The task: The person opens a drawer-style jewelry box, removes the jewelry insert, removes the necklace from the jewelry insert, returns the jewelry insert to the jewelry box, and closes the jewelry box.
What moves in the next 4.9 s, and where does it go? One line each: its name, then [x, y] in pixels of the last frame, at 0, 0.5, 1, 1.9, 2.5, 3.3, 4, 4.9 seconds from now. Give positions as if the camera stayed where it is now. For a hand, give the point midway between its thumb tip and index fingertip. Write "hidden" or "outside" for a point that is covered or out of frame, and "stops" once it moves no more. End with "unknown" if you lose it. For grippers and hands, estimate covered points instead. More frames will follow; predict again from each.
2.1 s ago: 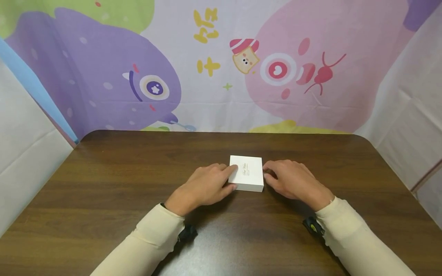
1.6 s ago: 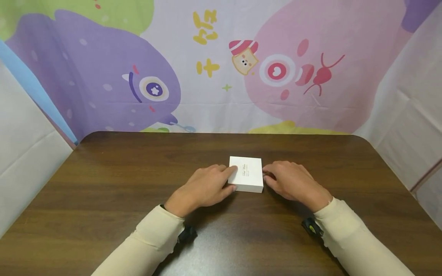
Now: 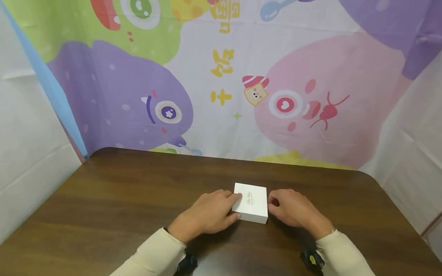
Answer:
right hand: [265, 203] [266, 203] [266, 203] [267, 203] [269, 202] [271, 201] stops

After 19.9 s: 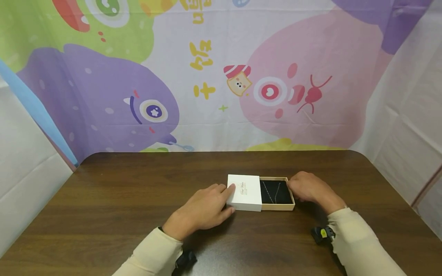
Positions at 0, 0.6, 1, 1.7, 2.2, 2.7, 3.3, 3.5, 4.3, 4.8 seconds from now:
right hand: [287, 187] [288, 188] [288, 187] [289, 183] [290, 179] [288, 176] [286, 176] stops

